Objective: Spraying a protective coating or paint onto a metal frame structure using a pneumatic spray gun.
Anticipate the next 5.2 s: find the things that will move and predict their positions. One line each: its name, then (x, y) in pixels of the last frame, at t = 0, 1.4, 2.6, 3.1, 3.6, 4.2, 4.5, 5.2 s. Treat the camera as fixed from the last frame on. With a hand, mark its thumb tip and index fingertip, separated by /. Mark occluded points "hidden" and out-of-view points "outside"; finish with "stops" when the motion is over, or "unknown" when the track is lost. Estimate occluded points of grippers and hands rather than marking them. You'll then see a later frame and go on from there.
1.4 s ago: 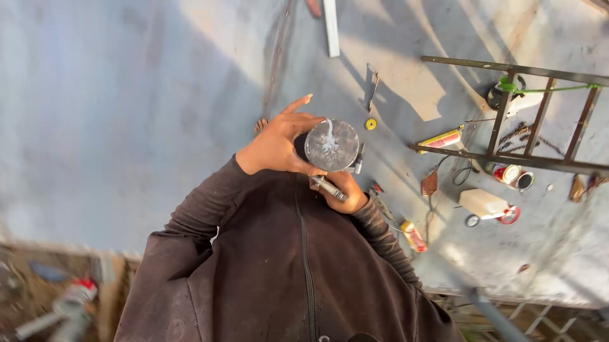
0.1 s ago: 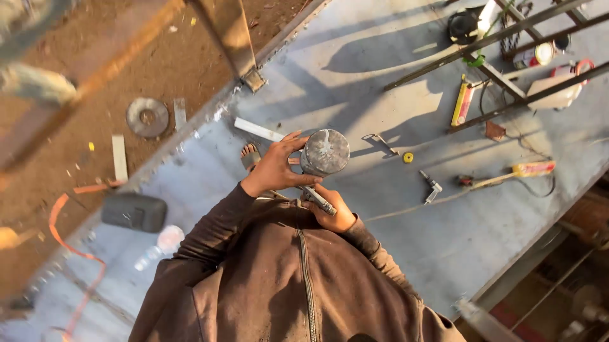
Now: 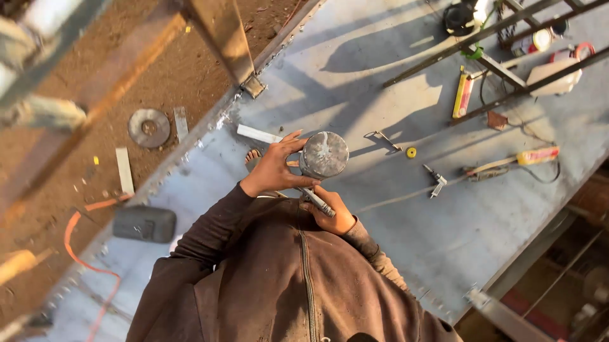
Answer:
metal spray gun with paint cup: (319, 170) outside outside outside outside outside outside outside
thin yellowish air hose: (395, 200) outside outside outside outside outside outside outside
left hand: (318, 186)/(317, 145) outside outside outside outside outside outside outside
right hand: (304, 203)/(304, 195) outside outside outside outside outside outside outside

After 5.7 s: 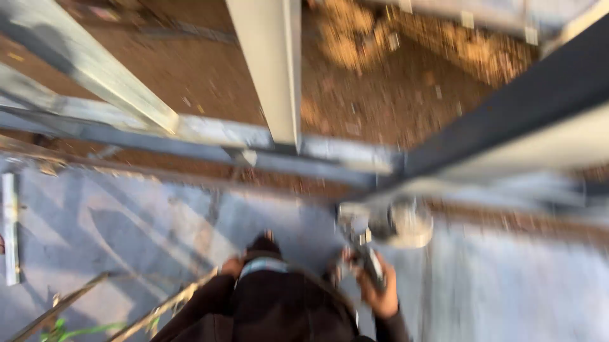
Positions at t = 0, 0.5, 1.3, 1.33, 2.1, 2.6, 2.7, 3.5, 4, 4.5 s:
metal spray gun with paint cup: (379, 236) (348, 179) (339, 178) (339, 180) (348, 210) (377, 223) (384, 229) (362, 205) (337, 199) (355, 211)
thin yellowish air hose: (289, 271) (279, 278) (270, 254) (271, 254) (241, 248) (252, 262) (252, 263) (256, 268) (255, 267) (251, 282)
left hand: (248, 250)/(240, 264) (234, 245)/(225, 257) (238, 229)/(231, 243) (239, 229)/(231, 242) (225, 210)/(216, 214) (230, 223)/(221, 227) (228, 224)/(219, 229) (223, 231)/(211, 239) (221, 230)/(212, 239) (210, 245)/(204, 255)
right hand: (355, 267)/(353, 262) (324, 196)/(327, 207) (309, 199)/(309, 212) (308, 202)/(308, 214) (324, 205)/(316, 210) (350, 226)/(374, 219) (359, 228)/(382, 221) (336, 209)/(339, 214) (308, 208)/(308, 219) (328, 225)/(335, 218)

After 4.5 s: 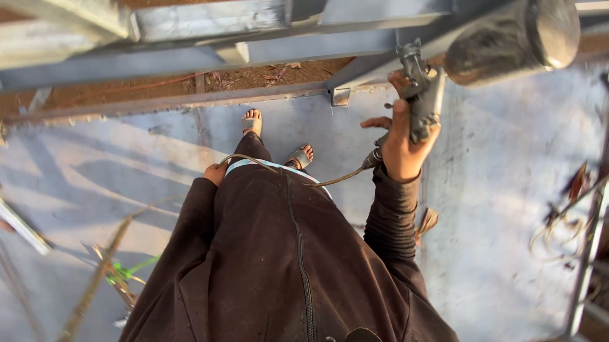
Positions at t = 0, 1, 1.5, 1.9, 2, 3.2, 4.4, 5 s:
metal spray gun with paint cup: (440, 68) (315, 106) (218, 96) (267, 90) (255, 85) (252, 78) (174, 81) (147, 81)
thin yellowish air hose: (295, 181) (244, 181) (203, 199) (204, 199) (206, 201) (177, 180) (184, 185) (192, 197)
left hand: (225, 160)/(224, 171) (196, 156)/(195, 162) (173, 172)/(174, 179) (171, 173)/(173, 179) (173, 172)/(175, 179) (152, 146)/(150, 157) (156, 159)/(155, 169) (158, 175)/(153, 188)
right hand: (406, 95)/(408, 86) (287, 142)/(289, 130) (191, 115)/(197, 135) (245, 102)/(240, 115) (232, 102)/(230, 114) (221, 83)/(240, 71) (146, 100)/(161, 116) (123, 98)/(145, 102)

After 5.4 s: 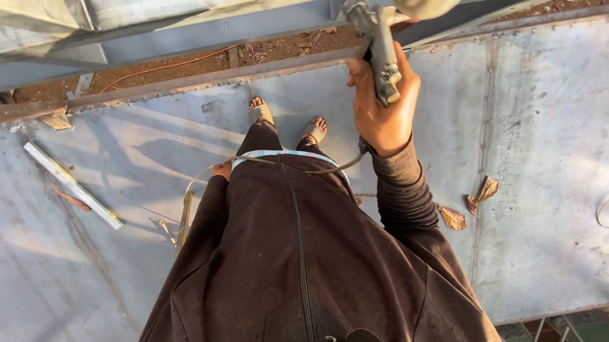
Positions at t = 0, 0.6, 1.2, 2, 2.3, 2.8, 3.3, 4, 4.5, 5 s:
metal spray gun with paint cup: (383, 33) (406, 38) (415, 32) (438, 32) (421, 26) (426, 31) outside outside (491, 16) outside
thin yellowish air hose: (300, 170) (280, 147) (277, 145) (285, 120) (279, 128) (280, 125) (277, 137) (289, 120) (288, 122) (273, 145)
left hand: (229, 156)/(224, 165) (223, 117)/(217, 120) (228, 109)/(221, 114) (226, 112)/(217, 120) (223, 107)/(209, 119) (223, 108)/(210, 123) (224, 112)/(216, 126) (236, 99)/(225, 111) (235, 99)/(218, 111) (227, 98)/(210, 111)
right hand: (356, 57)/(358, 67) (368, 58)/(378, 44) (377, 38)/(387, 35) (407, 30)/(404, 29) (398, 18)/(405, 21) (407, 12)/(432, 12) (371, 9)/(380, 21) outside outside outside/(404, 13)

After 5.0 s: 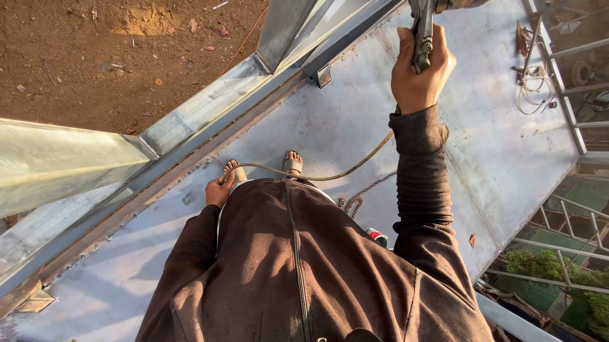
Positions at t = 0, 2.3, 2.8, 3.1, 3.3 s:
thin yellowish air hose: (319, 179) (384, 188) (381, 204) (389, 181) (381, 203)
left hand: (234, 172)/(225, 190) (288, 139)/(273, 162) (294, 144)/(271, 165) (293, 142)/(279, 169) (291, 142)/(278, 169)

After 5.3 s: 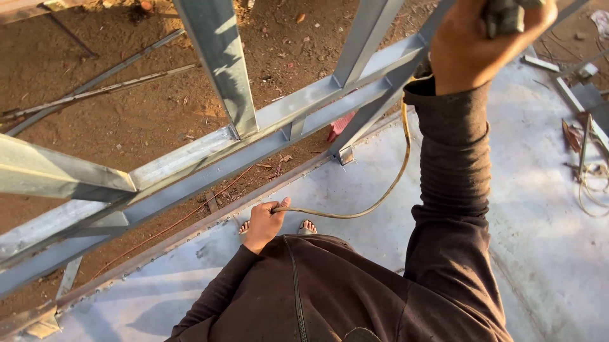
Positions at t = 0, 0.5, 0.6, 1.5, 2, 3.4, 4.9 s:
metal spray gun with paint cup: hidden (479, 11) (486, 7) outside outside outside (330, 110)
thin yellowish air hose: (371, 208) (364, 192) (364, 187) (367, 168) (359, 167) (345, 163) (380, 203)
left hand: (290, 201)/(273, 221) (286, 204)/(272, 224) (286, 206)/(272, 226) (290, 216)/(276, 237) (289, 223)/(277, 247) (286, 220)/(277, 245) (325, 221)/(329, 243)

